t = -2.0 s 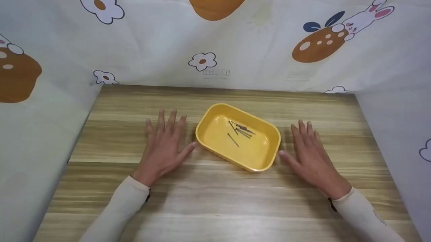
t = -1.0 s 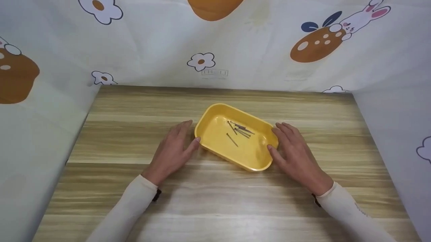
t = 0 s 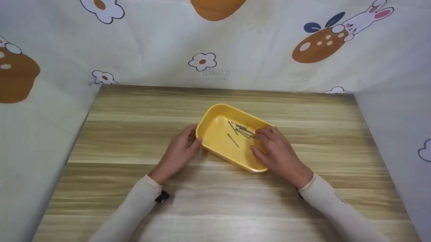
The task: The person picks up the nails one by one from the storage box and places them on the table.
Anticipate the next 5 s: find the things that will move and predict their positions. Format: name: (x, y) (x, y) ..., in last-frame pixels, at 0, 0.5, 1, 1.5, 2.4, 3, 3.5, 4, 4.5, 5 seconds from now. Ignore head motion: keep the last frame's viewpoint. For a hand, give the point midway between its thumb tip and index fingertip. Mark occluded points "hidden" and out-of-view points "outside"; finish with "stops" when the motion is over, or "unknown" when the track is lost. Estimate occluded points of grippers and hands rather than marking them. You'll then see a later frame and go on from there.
metal nail: (233, 141) (233, 141) (233, 141) (232, 140) (236, 140) (247, 145) (250, 154) (247, 162) (240, 174) (235, 180)
right hand: (250, 144) (241, 148) (234, 145) (236, 145) (242, 144) (253, 151) (256, 160) (254, 168) (244, 178) (240, 185)

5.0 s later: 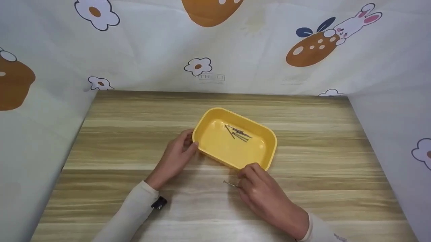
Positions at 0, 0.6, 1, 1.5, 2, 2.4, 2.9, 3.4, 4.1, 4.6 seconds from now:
metal nail: (232, 184) (227, 192) stops
right hand: (237, 188) (229, 194) (229, 196) (229, 194) (232, 193) (228, 198) (227, 196) (237, 173) (246, 155) (246, 150)

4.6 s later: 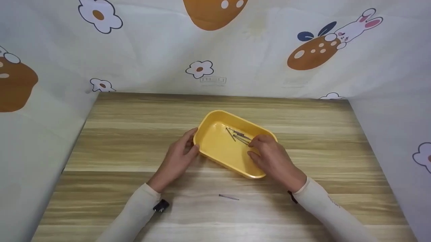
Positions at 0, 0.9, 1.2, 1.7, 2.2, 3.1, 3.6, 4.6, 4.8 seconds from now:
metal nail: (241, 140) (241, 140) (241, 140) (241, 140) (239, 139) (238, 141) (240, 146) (222, 162) (215, 166)
right hand: (247, 153) (246, 150) (246, 149) (245, 149) (247, 147) (247, 143) (249, 152) (232, 167) (225, 171)

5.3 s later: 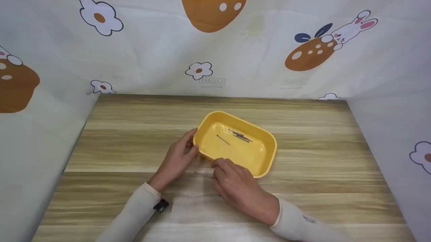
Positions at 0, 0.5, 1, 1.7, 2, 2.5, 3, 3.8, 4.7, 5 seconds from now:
right hand: (213, 179) (210, 182) (209, 179) (210, 179) (210, 179) (209, 180) (210, 182) (220, 185) (241, 161) (241, 157)

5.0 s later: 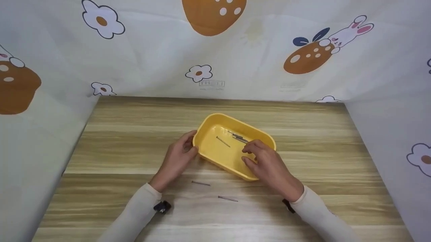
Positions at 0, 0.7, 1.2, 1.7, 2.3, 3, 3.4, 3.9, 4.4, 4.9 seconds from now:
right hand: (241, 158) (240, 153) (237, 151) (235, 149) (234, 149) (232, 148) (229, 148) (225, 148) (227, 146) (231, 146)

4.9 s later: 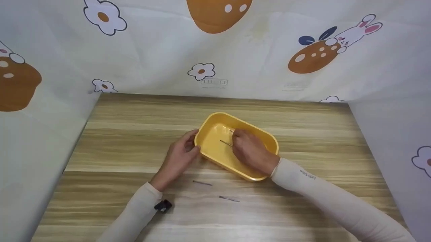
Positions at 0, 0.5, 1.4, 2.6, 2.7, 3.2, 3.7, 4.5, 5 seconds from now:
metal nail: (227, 144) (235, 145) (247, 149) (256, 160) (256, 163) (255, 172) (255, 179) (252, 195) (252, 196)
right hand: (233, 146) (242, 149) (255, 154) (264, 168) (264, 170) (263, 178) (263, 186) (255, 198) (254, 201)

